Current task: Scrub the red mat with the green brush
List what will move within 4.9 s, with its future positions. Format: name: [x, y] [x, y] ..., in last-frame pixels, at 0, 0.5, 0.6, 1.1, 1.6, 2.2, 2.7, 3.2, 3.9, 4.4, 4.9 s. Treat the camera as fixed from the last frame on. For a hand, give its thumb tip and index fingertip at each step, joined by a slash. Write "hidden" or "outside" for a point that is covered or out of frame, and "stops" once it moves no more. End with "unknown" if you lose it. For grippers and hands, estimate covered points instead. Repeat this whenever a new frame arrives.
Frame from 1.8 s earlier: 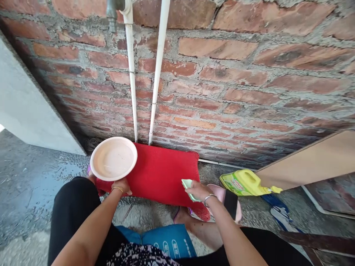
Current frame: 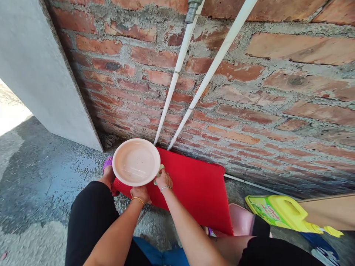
green scrub brush: [161, 171] [164, 168] [162, 167] [193, 182] [176, 184] [167, 180] [213, 197] [187, 196] [175, 205] [179, 185] [192, 179]
right hand: [155, 176]/[159, 173] [159, 172]/[164, 171] [158, 172]/[162, 170] [186, 182]/[191, 182] [173, 191]/[177, 187] [164, 186]/[168, 182] [207, 198]/[212, 199] [184, 204]/[187, 199] [174, 216]/[176, 208] [176, 191]/[179, 187] [189, 183]/[193, 180]

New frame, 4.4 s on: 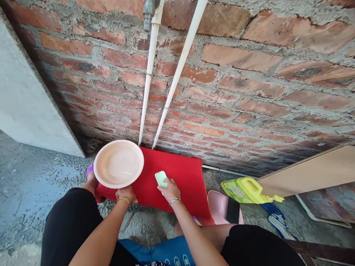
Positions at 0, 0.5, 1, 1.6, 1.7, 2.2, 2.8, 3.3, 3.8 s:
green scrub brush: [162, 180] [174, 173] [203, 179] [187, 186] [184, 184] [151, 157] [171, 158] [165, 153] hidden
left hand: [134, 203]/[131, 193] [133, 204]/[132, 194] [130, 202]/[131, 193] [148, 182]/[148, 173] stops
right hand: [159, 186]/[162, 182] [171, 177]/[174, 174] [207, 191]/[204, 181] [193, 197]/[187, 186] [192, 194]/[184, 185] [149, 163]/[151, 158] [167, 161]/[171, 159] [163, 158]/[165, 154] unknown

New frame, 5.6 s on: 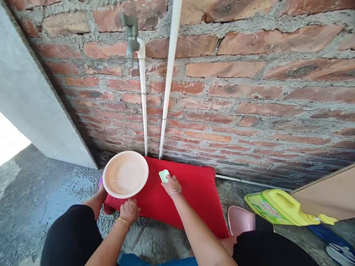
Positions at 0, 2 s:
left hand: [137, 208]/[135, 202] [136, 214]/[132, 196]

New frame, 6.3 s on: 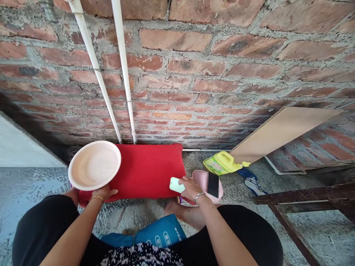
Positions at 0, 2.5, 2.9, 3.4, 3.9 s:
green scrub brush: [177, 185] [180, 190] [168, 187] [152, 177] [174, 167]
right hand: [186, 193]/[180, 186] [188, 198]/[181, 186] [176, 195]/[170, 184] [154, 185]/[155, 176] [168, 171]/[173, 167]

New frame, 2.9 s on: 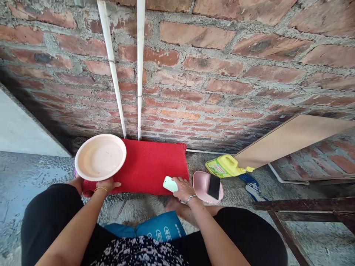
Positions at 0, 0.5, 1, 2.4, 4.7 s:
green scrub brush: [171, 185] [156, 174] [178, 166] [160, 154] [171, 149]
left hand: [119, 183]/[112, 170] [120, 183]/[112, 171] [123, 183]/[119, 178] [137, 180]/[134, 165] [137, 179]/[133, 164]
right hand: [179, 193]/[174, 182] [157, 182]/[159, 173] [172, 169]/[178, 165] [156, 159]/[159, 155] [166, 153]/[170, 151]

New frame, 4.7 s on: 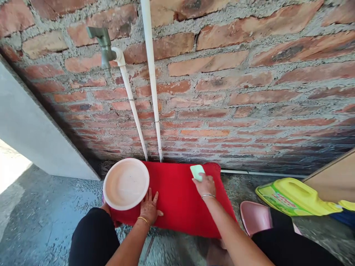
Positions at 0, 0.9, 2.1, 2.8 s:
green scrub brush: [198, 173] [194, 187] [174, 194] hidden
left hand: [162, 212]/[156, 191] [156, 219]/[152, 199] [154, 222]/[151, 202] [153, 222]/[151, 202]
right hand: [193, 179]/[197, 175] [189, 192]/[193, 188] [174, 204]/[175, 198] unknown

